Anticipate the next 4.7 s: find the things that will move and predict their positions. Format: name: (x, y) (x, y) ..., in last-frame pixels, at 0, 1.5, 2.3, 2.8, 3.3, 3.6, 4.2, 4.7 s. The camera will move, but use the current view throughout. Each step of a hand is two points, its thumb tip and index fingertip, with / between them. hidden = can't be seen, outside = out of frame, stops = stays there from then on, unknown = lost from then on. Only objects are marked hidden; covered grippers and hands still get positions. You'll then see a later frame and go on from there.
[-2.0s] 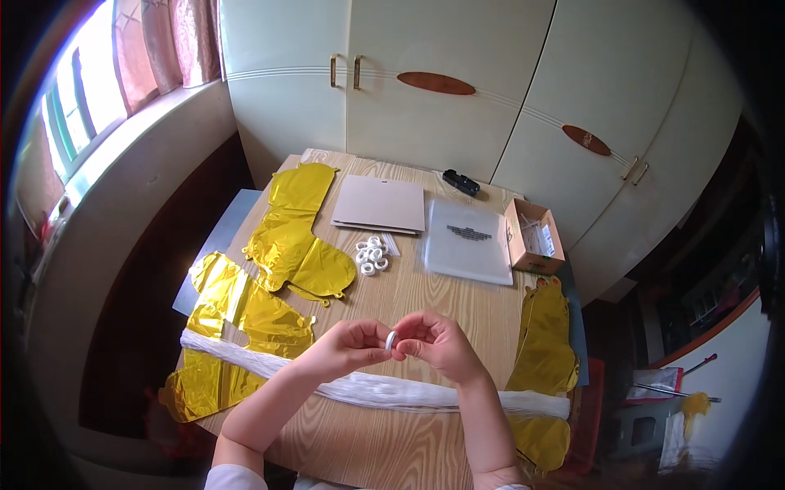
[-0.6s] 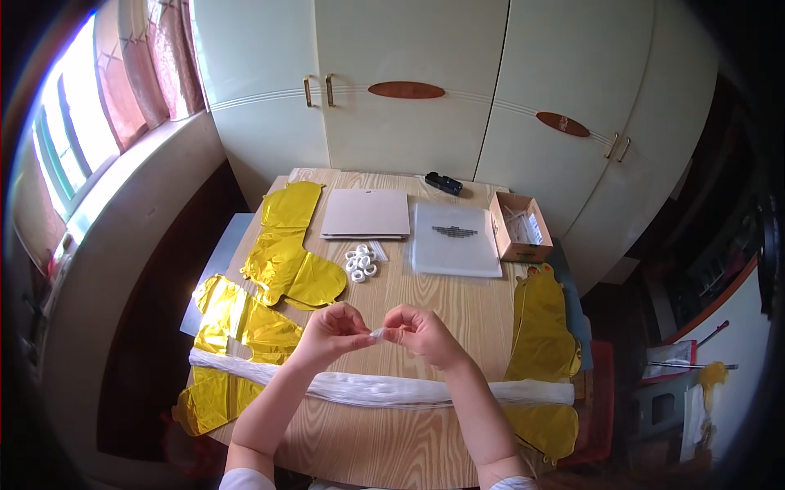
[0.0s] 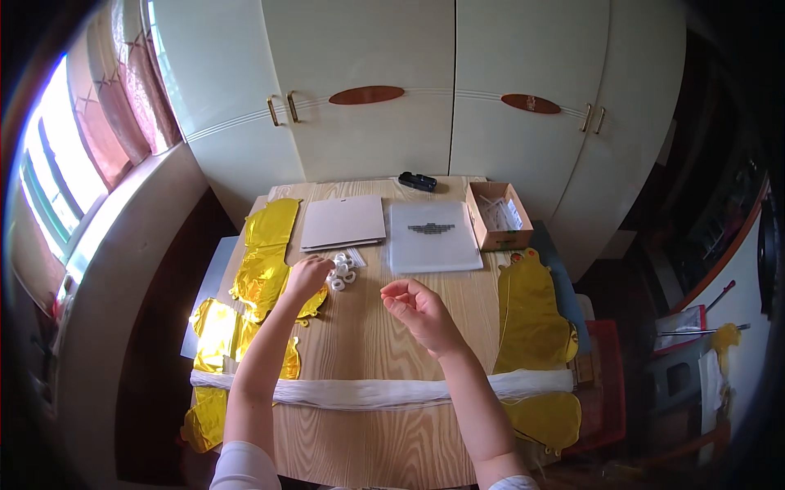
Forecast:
left hand: (331, 271)/(332, 267) (340, 318)/(340, 300) (346, 398)/(344, 392) (354, 401)/(350, 394) (357, 402)/(354, 396) stops
right hand: (386, 301)/(383, 294) (373, 319)/(374, 315) (376, 402)/(374, 396) stops

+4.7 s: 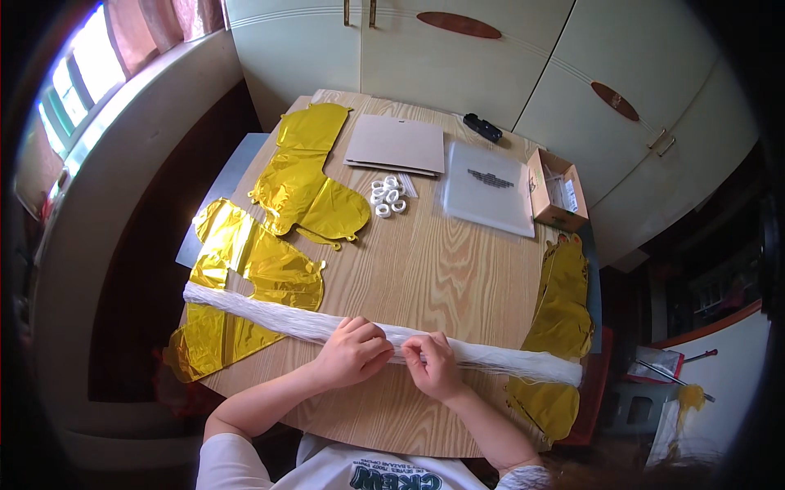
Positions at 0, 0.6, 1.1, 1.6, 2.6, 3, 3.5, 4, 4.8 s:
white string coil: hidden hidden (416, 332) (420, 307) (391, 321) (383, 322) (406, 289) (387, 324) (400, 315)
left hand: (385, 355)/(385, 347) (420, 360)/(424, 358) (407, 330)/(410, 334) (389, 285)/(400, 276) (379, 317)/(391, 319) (378, 308)/(378, 323) (392, 292)/(400, 295) (390, 319)/(393, 321) (394, 303)/(396, 309)
right hand: (403, 350)/(408, 347) (393, 362)/(399, 339) (396, 363)/(391, 356) (424, 325)/(420, 331) (411, 321)/(415, 318) (403, 324)/(409, 320) (397, 332)/(402, 331) (406, 319)/(412, 318) (410, 321)/(409, 322)

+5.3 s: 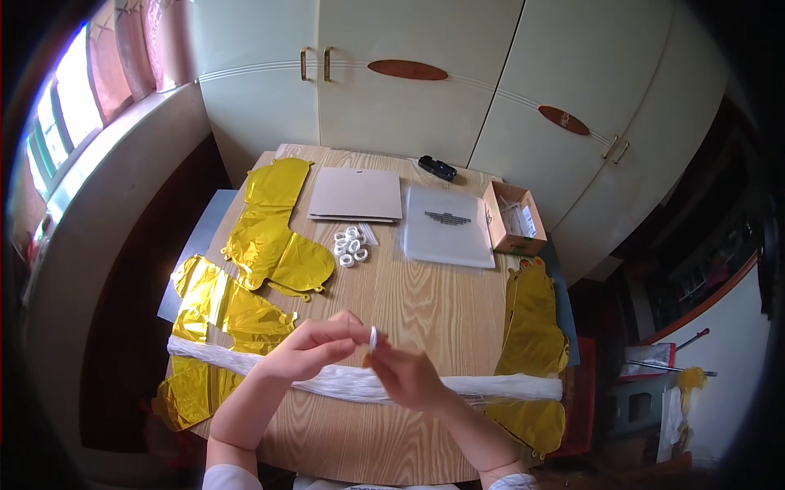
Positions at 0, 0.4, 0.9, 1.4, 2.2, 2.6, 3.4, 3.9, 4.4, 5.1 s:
white string coil: (373, 338) (366, 327) (375, 360) (379, 338) (382, 328) (385, 344) (385, 254) (374, 249) (366, 251) (362, 248)
left hand: (359, 349)/(367, 354) (358, 341)/(368, 341) (365, 360)/(376, 357) (374, 352)/(381, 344) (374, 338)/(389, 326) (377, 348)/(388, 347) (342, 288)/(343, 280) (333, 282)/(336, 278) (330, 281)/(334, 278) (340, 300)/(340, 294)
right hand: (370, 363)/(373, 360) (372, 362)/(373, 360) (385, 343)/(384, 342) (385, 341)/(390, 338) (385, 338)/(379, 330) (394, 345)/(385, 332) (389, 248)/(390, 246) (376, 245)/(377, 243) (372, 244)/(370, 240) (385, 353)/(384, 348)

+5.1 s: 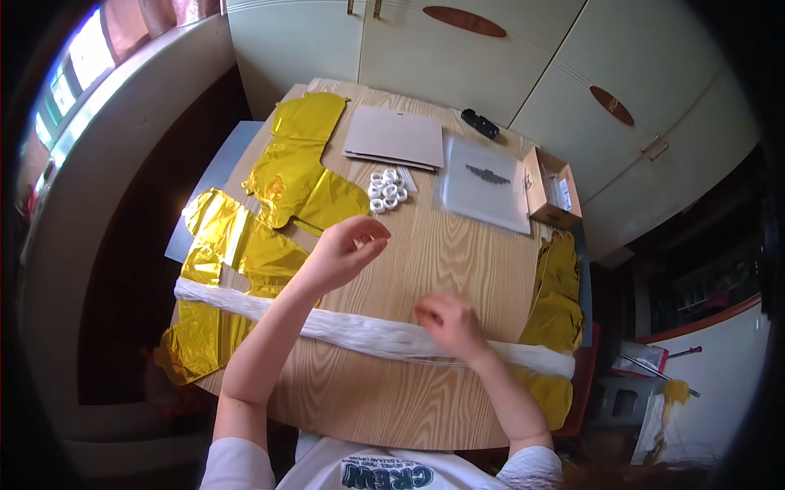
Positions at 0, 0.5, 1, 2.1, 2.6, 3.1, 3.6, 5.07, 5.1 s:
white string coil: hidden hidden hidden hidden hidden (478, 291) (468, 298) (438, 272) (438, 267)
left hand: (384, 246)/(384, 240) (378, 326)/(380, 321) (387, 339)/(388, 333) (441, 311)/(441, 308) (406, 260)/(417, 228) (376, 250)/(380, 233) (439, 292)/(454, 276) (433, 287)/(447, 286) (429, 288)/(440, 286)
right hand: (422, 309)/(421, 303) (414, 344)/(417, 340) (414, 343)/(417, 339) (445, 340)/(447, 341) (454, 323)/(450, 324) (488, 288)/(483, 285) (483, 299)/(477, 297) (427, 319)/(426, 316) (429, 320)/(429, 318)

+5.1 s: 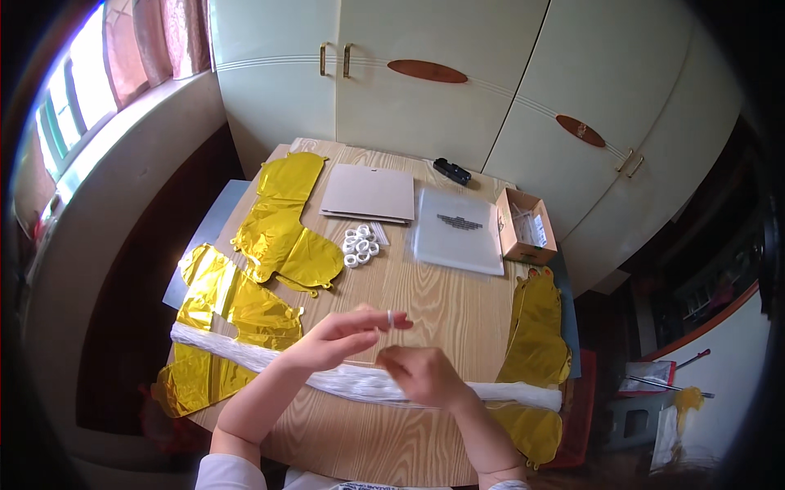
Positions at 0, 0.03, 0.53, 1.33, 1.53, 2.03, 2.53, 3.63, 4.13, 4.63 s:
white string coil: (390, 320) (390, 315) (385, 347) (373, 364) (384, 326) (373, 340) (386, 310) (394, 345) (400, 337) (399, 325)
left hand: (383, 333)/(397, 331) (381, 334)/(393, 332) (373, 342)/(384, 344) (366, 360)/(386, 353) (369, 330)/(383, 331) (359, 347)/(375, 352) (377, 335)/(386, 331) (383, 341)/(391, 343) (390, 346)/(399, 342) (387, 339)/(406, 326)
right hand: (384, 363)/(384, 361) (386, 364)/(387, 362) (399, 358)/(401, 356) (408, 348)/(407, 349) (390, 361)/(390, 360) (393, 354)/(395, 355) (391, 358)/(393, 357) (406, 337)/(408, 335) (404, 341)/(409, 338) (402, 336)/(398, 332)

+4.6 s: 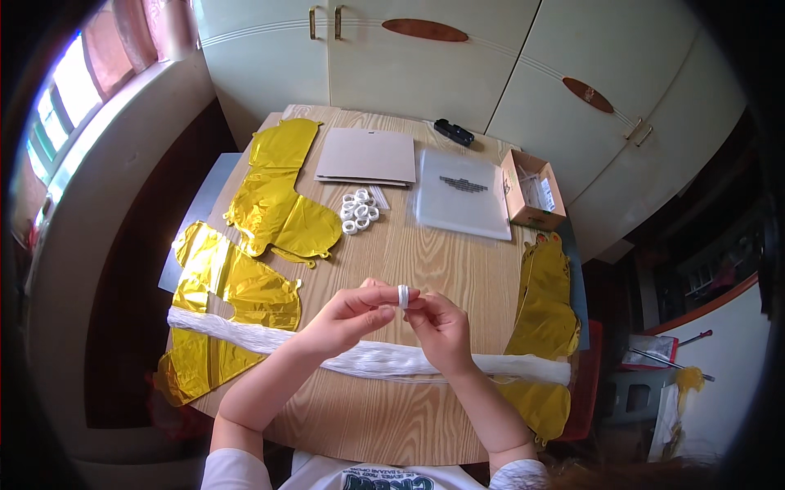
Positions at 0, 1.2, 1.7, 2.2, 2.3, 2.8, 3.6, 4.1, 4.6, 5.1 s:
white string coil: (404, 296) (397, 325) (394, 317) (346, 245) (340, 234) (350, 227) stops
white string strand: hidden hidden hidden hidden hidden hidden hidden hidden (368, 345) (402, 330)
left hand: (391, 312)/(411, 297) (395, 337)/(397, 326) (393, 323)/(392, 313) (371, 274)/(370, 271) (353, 236)/(353, 234) (351, 228)/(355, 225) (339, 272)/(341, 244) (351, 326)/(351, 319) (362, 350)/(359, 346) (391, 327)/(393, 333)
right hand: (407, 308)/(402, 303) (405, 329)/(404, 318) (407, 320)/(406, 313) (387, 314)/(391, 299) (364, 333)/(366, 319) (340, 373)/(333, 364) (386, 335)/(385, 329) (374, 350)/(373, 346) (376, 349)/(377, 344) (388, 349)/(376, 335)

